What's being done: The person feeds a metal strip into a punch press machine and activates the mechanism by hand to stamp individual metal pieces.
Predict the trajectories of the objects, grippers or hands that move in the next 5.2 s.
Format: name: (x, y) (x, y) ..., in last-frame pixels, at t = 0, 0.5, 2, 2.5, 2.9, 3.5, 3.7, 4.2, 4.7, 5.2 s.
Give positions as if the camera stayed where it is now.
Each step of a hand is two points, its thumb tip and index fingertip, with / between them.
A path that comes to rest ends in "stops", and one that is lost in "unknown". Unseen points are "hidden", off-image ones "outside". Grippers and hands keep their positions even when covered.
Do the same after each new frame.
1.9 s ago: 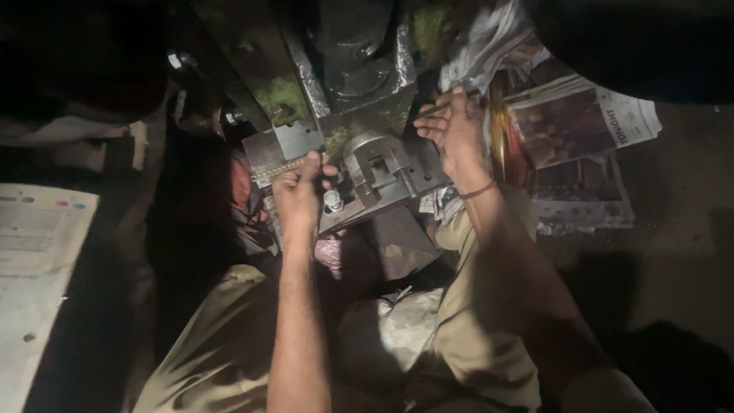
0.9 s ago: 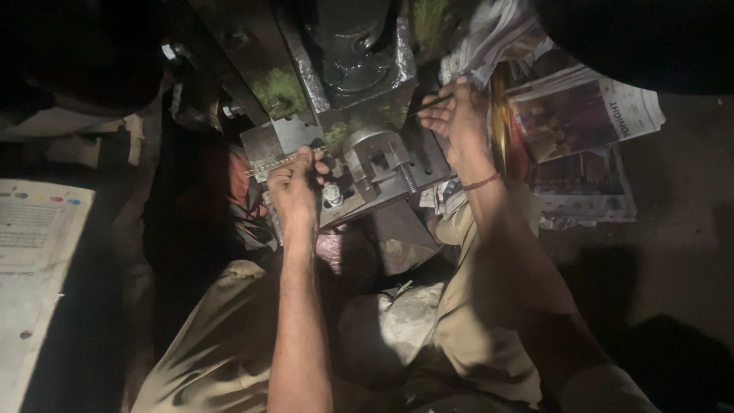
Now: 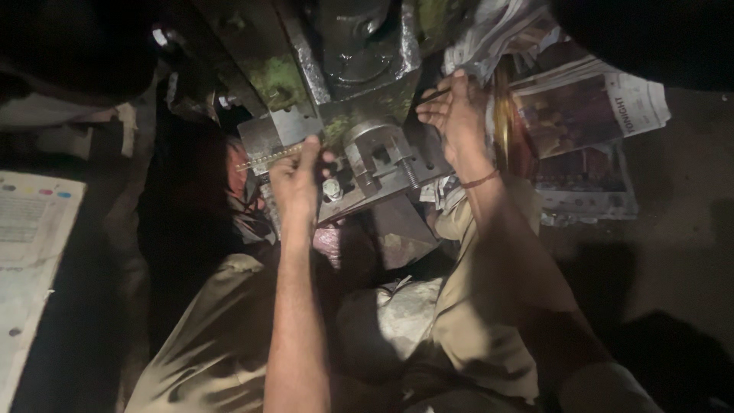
right hand: (462, 73)/(442, 85) (465, 72)/(442, 84) (460, 75)/(437, 82) (456, 73)/(435, 88) (448, 74)/(431, 89) (442, 76)/(430, 91) (451, 77)/(428, 88) (444, 75)/(428, 89) (438, 77)/(426, 91) (435, 78)/(425, 93)

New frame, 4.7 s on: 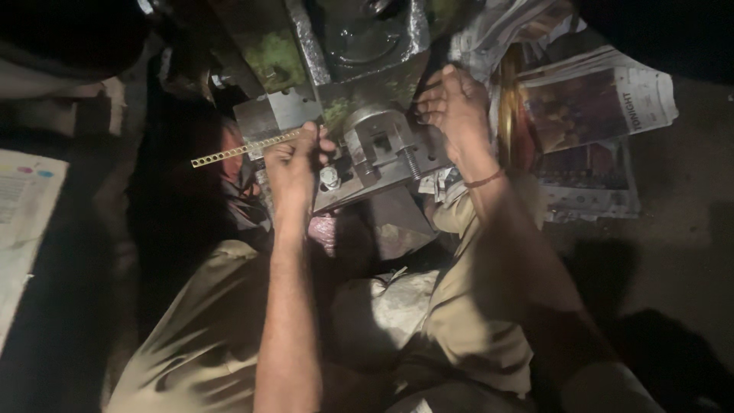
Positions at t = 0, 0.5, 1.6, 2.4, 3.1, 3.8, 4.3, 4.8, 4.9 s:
right hand: (447, 68)/(434, 82) (443, 69)/(432, 84) (434, 70)/(427, 91) (431, 74)/(427, 91) (430, 77)/(426, 97) (429, 83)/(425, 100) (425, 84)/(422, 99) (422, 92)/(424, 106) (423, 93)/(423, 106)

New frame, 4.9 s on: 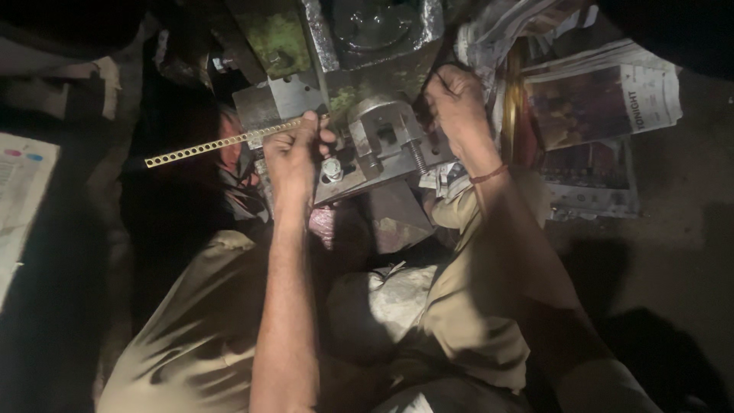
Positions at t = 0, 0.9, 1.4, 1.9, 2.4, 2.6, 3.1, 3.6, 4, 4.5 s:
perforated brass strip: (270, 131) (267, 132) (264, 134) (262, 131) (258, 133) (257, 134) (253, 136) (249, 137) stops
right hand: (429, 80)/(430, 94) (422, 78)/(424, 91) (421, 82)/(415, 86) (418, 81)/(410, 81) (417, 84)/(407, 80) (416, 84)/(408, 82) (419, 89)/(408, 83) (420, 88)/(427, 98) (421, 94)/(411, 93) (413, 93)/(426, 95)

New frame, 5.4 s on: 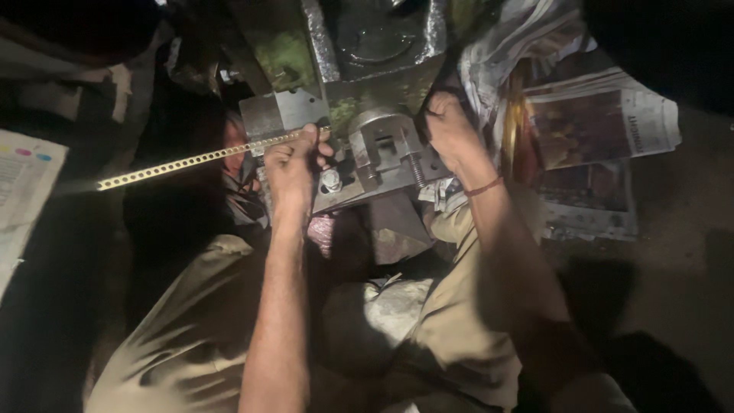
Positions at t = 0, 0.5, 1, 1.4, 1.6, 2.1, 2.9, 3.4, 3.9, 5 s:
perforated brass strip: (243, 148) (238, 147) (194, 157) (207, 157) (188, 140) (196, 114) (204, 133) (214, 147) (220, 142) (217, 147)
left hand: (312, 127)/(327, 136) (311, 126)/(326, 136) (290, 130)/(298, 138) (295, 127)/(300, 132) (304, 118)/(318, 128) (289, 97)/(306, 115) (292, 104)/(314, 122) (295, 121)/(315, 137) (293, 118)/(310, 128) (249, 129)/(269, 141)
right hand: (415, 116)/(408, 114) (417, 113)/(416, 109) (451, 109)/(450, 107) (502, 163)/(513, 158) (501, 156)/(509, 148) (477, 140)/(477, 140) (493, 145)/(494, 152) (502, 153)/(501, 155) (551, 139)/(546, 130) (535, 98)/(533, 97)

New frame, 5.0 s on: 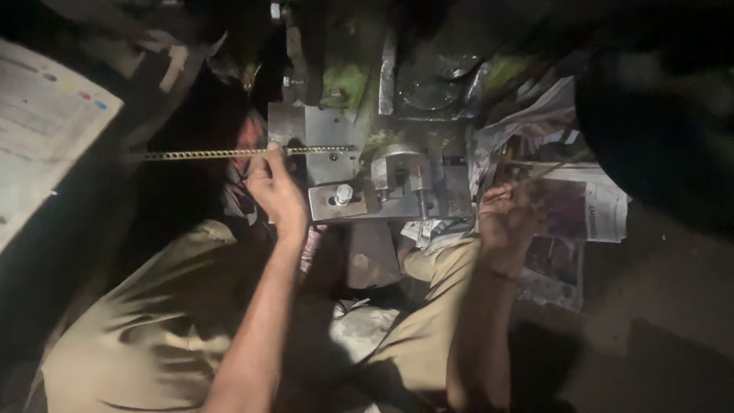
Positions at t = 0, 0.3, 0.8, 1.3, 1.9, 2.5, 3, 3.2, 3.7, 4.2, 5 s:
perforated brass strip: (235, 153) (191, 159) (135, 296) hidden hidden hidden hidden hidden hidden hidden hidden
plain brass strip: (537, 176) (521, 178) (494, 210) (449, 261) (546, 245) (513, 197) (501, 161) stops
left hand: (271, 144)/(285, 160) (211, 150)/(234, 159) (211, 296)/(234, 293) (336, 330)/(329, 292) (326, 227)/(327, 228) (337, 171)/(335, 174) (350, 164)/(352, 170) (349, 164)/(352, 170) (352, 157)/(353, 157) stops
right hand: (523, 182)/(521, 180) (511, 181)/(509, 178) (450, 182)/(440, 174) (397, 279)/(396, 266) (546, 238)/(532, 236) (506, 185)/(487, 183) (491, 158)/(472, 162) (494, 159)/(476, 162) (493, 160)/(475, 164) (493, 161)/(475, 164) (487, 159)/(473, 162)

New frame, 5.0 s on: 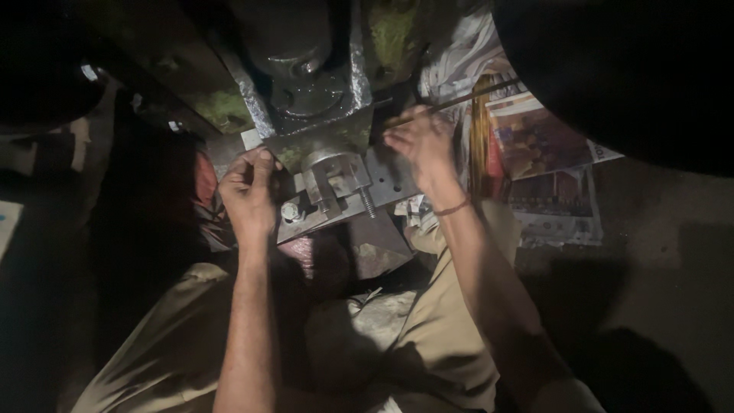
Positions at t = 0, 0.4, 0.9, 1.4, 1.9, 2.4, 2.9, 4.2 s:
plain brass strip: (442, 107) (444, 102) (443, 105) (441, 101) (439, 102) (446, 102) (460, 92) (456, 96)
right hand: (422, 106)/(409, 115) (427, 100)/(409, 112) (422, 104)/(406, 115) (425, 97)/(408, 110) (432, 106)/(416, 108) (450, 109)/(425, 103) (452, 94)/(434, 97) (438, 99)/(431, 102)

